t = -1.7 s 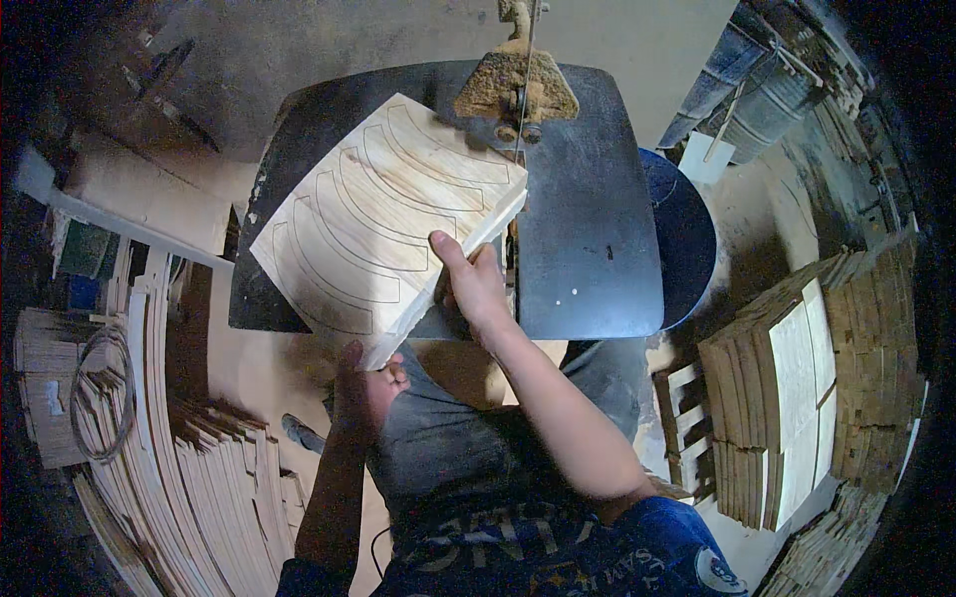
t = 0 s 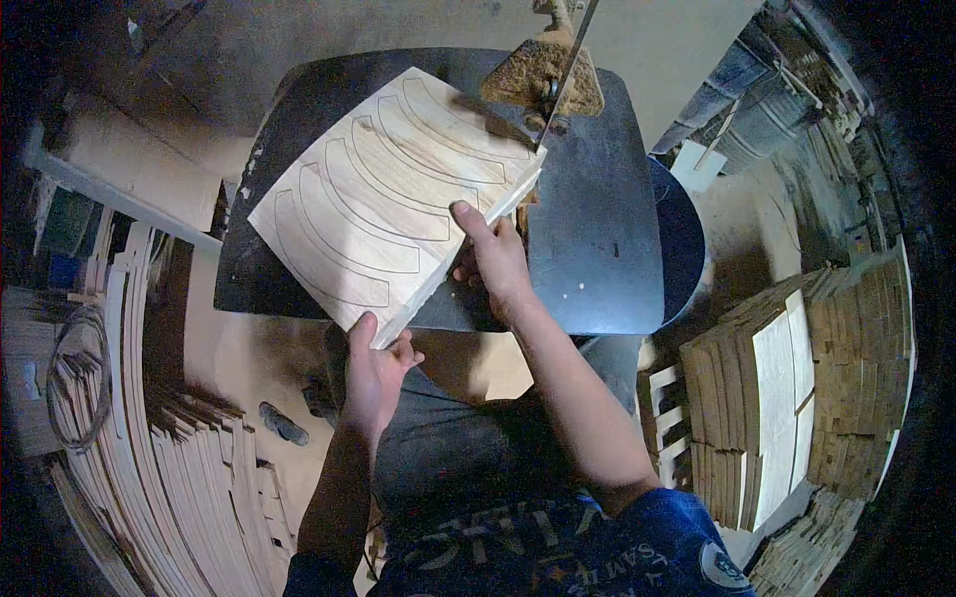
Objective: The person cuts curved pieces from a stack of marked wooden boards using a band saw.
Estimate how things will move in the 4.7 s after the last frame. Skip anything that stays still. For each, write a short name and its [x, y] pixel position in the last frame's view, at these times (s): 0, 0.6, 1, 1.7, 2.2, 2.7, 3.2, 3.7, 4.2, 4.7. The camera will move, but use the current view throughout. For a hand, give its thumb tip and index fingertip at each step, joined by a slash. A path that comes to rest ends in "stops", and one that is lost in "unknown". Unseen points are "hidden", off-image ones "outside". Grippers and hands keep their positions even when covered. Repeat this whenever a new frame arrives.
stack of wooden boards marked with curves: [394, 201] [397, 202] [392, 196] [367, 220] [347, 243] [349, 263] [396, 244] [400, 196] stops
left hand: [366, 313]/[398, 310] [368, 306]/[401, 304] [371, 303]/[411, 306] [312, 359]/[313, 336] [253, 373]/[254, 355] [214, 300]/[229, 277] [247, 214]/[274, 203] [264, 163]/[282, 158] stops
right hand: [460, 207]/[471, 233] [461, 198]/[473, 228] [453, 213]/[474, 234] [561, 174]/[572, 139] [602, 218]/[614, 195] [424, 366]/[453, 327] [423, 342]/[482, 308] [420, 281]/[469, 258] [422, 272]/[464, 254] [428, 274]/[465, 246]

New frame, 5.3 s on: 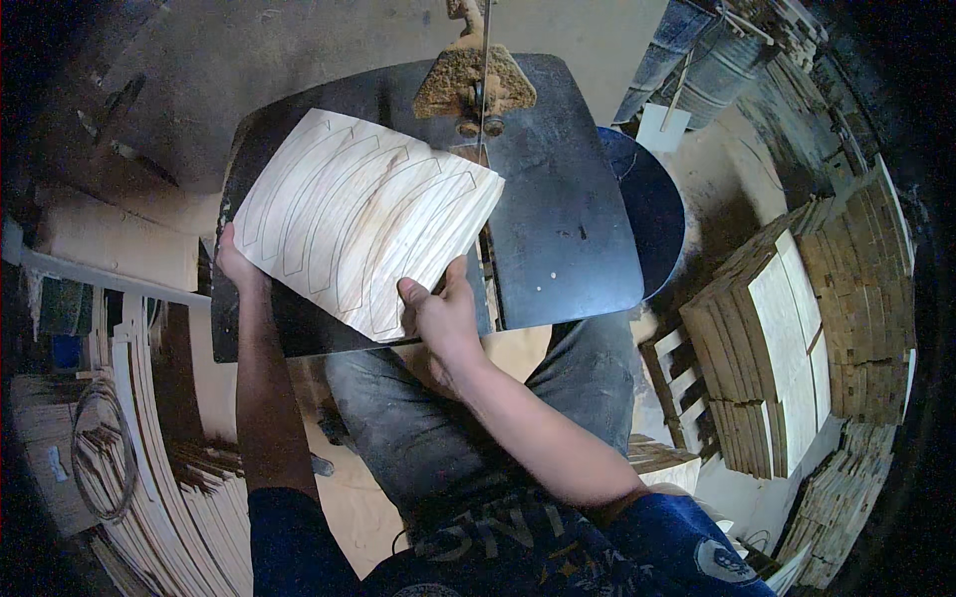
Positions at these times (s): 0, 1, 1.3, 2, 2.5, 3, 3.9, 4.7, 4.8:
right hand: [407, 285]/[435, 256] [413, 273]/[437, 242] [412, 271]/[433, 252] [422, 265]/[439, 242] [420, 260]/[438, 241] stops

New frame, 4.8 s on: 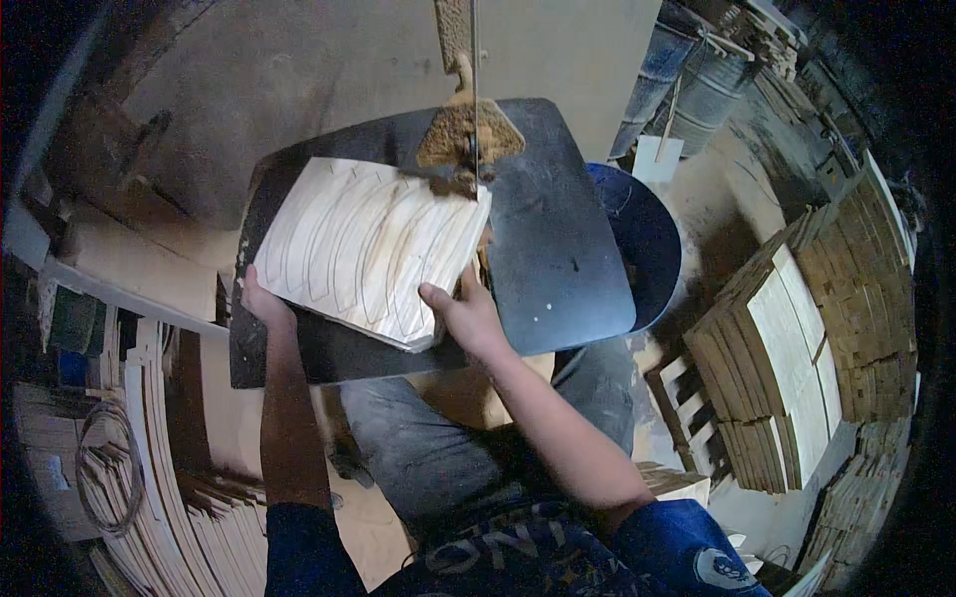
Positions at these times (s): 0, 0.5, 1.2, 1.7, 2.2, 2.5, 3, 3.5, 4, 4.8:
stack of wooden boards marked with curves: [372, 249] [373, 249] [370, 250] [370, 250] [370, 287] [370, 316] [369, 318] [369, 315] [373, 311] [389, 324]
wooden offcut wedge: hidden hidden hidden [484, 200] [484, 200] [484, 200] [551, 201] [626, 223] hidden hidden
left hand: [249, 266]/[259, 256] [249, 268]/[263, 258] [248, 268]/[259, 262] [249, 268]/[260, 261] [260, 357]/[273, 345] [254, 395]/[269, 382] [275, 378]/[288, 380] [277, 376]/[292, 372] [296, 400]/[295, 380] [313, 394]/[326, 382]
right hand: [427, 290]/[442, 275] [414, 302]/[442, 288] [418, 302]/[440, 290] [416, 299]/[446, 286] [472, 310]/[472, 299] [506, 188]/[510, 186] [552, 202]/[565, 187] [525, 281]/[520, 263] [463, 324]/[477, 283] [492, 317]/[494, 288]

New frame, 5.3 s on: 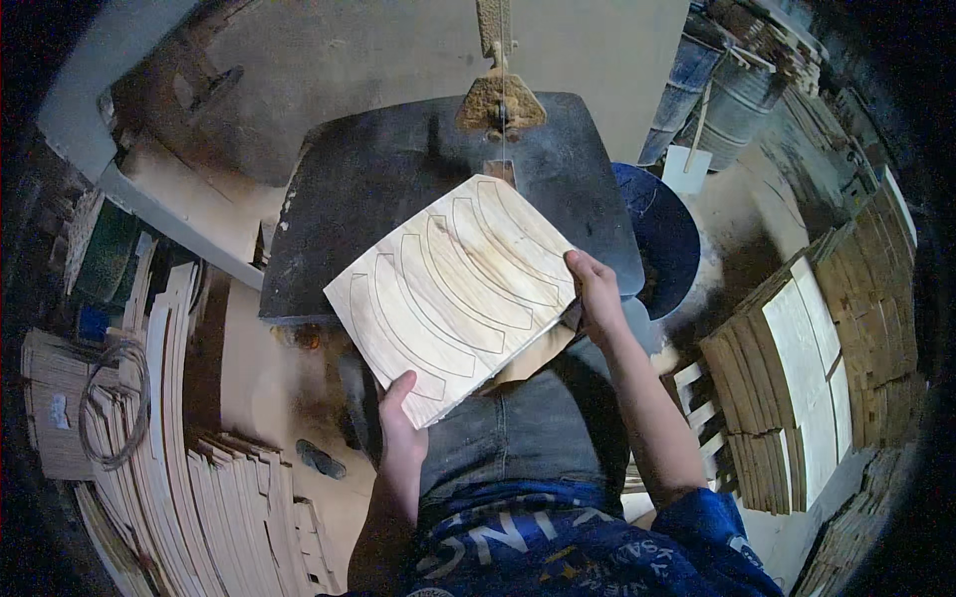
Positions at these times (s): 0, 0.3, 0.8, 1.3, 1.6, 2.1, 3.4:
stack of wooden boards marked with curves: [451, 294] [466, 286] stops
right hand: [569, 254]/[556, 252] [562, 241]/[546, 235] [560, 235]/[545, 232] [562, 226]/[546, 228] [560, 232]/[547, 232] [561, 233]/[547, 229] [555, 226]/[539, 223]

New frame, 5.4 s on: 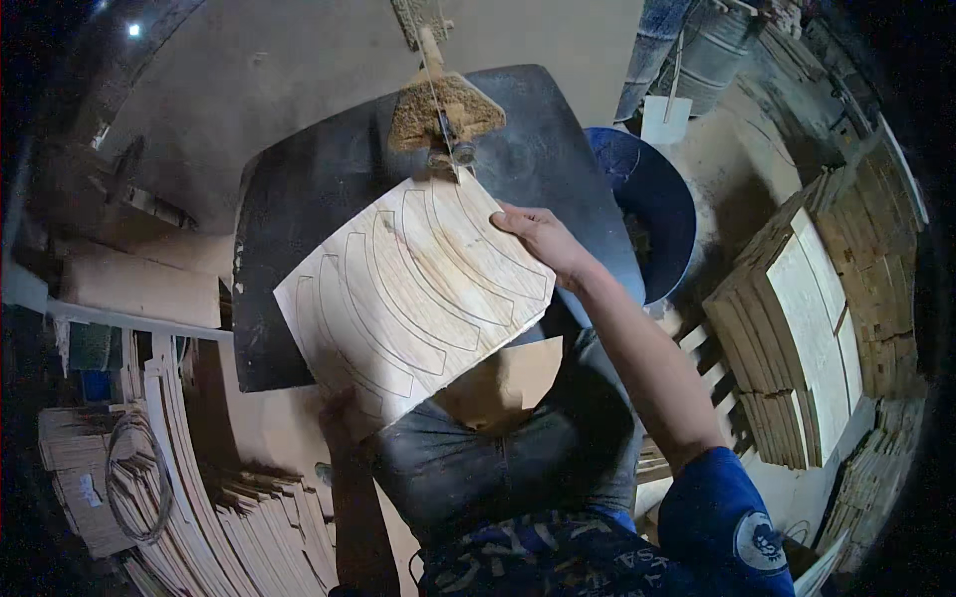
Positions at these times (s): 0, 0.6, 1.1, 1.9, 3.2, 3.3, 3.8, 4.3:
stack of wooden boards marked with curves: [414, 296] [411, 290] [411, 291] [406, 287] [396, 266] [396, 264] [393, 256] [390, 246]
left hand: [343, 397]/[347, 390] [453, 394]/[480, 387] [448, 334]/[483, 330] [433, 332]/[472, 325] [409, 314]/[451, 310] [406, 312]/[450, 310] [398, 302]/[441, 300] [391, 290]/[432, 292]
right hand: [494, 216]/[477, 213] [491, 213]/[475, 211] [491, 215]/[477, 215] [488, 211]/[475, 207] [478, 205]/[472, 204] [477, 202]/[472, 202] [475, 197]/[470, 186] [472, 192]/[464, 178]

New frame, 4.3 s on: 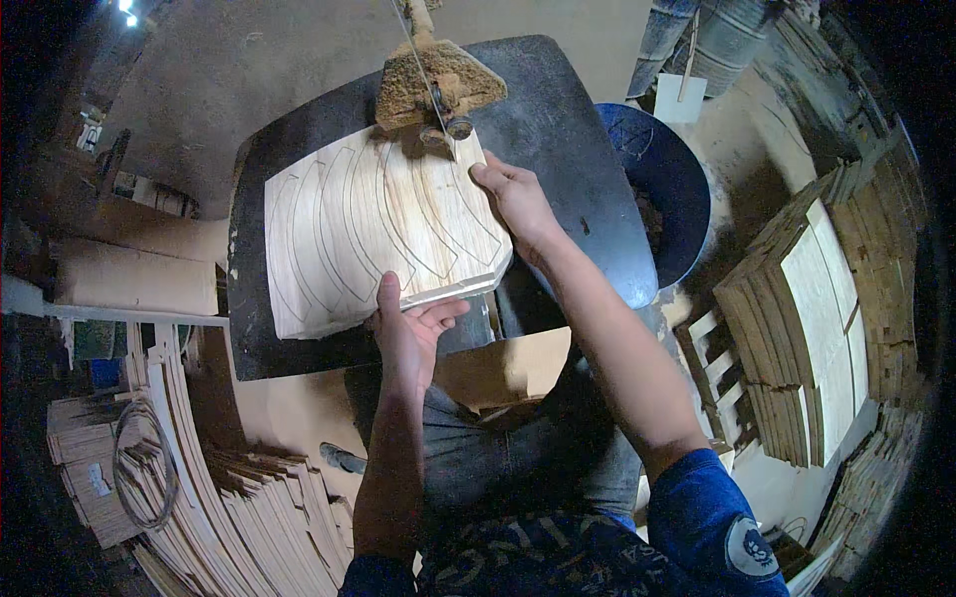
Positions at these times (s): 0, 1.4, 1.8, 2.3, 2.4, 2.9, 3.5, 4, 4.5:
stack of wooden boards marked with curves: [384, 227] [376, 194] [376, 186] [377, 178] [377, 177] [375, 165] [375, 148] [373, 134] [375, 125]
left hand: [383, 275]/[430, 275] [360, 236]/[393, 250] [355, 226]/[391, 240] [351, 213]/[394, 225] [351, 211]/[393, 223] [351, 196]/[393, 212] [353, 178]/[395, 198] [353, 164]/[394, 190] [355, 151]/[398, 183]
right hand: [471, 169]/[464, 154] [463, 157]/[464, 156] [461, 147]/[462, 158] [459, 139]/[464, 150] [459, 138]/[464, 149] [459, 130]/[467, 133] [464, 123]/[472, 124] [468, 117]/[477, 118] [469, 116]/[480, 113]

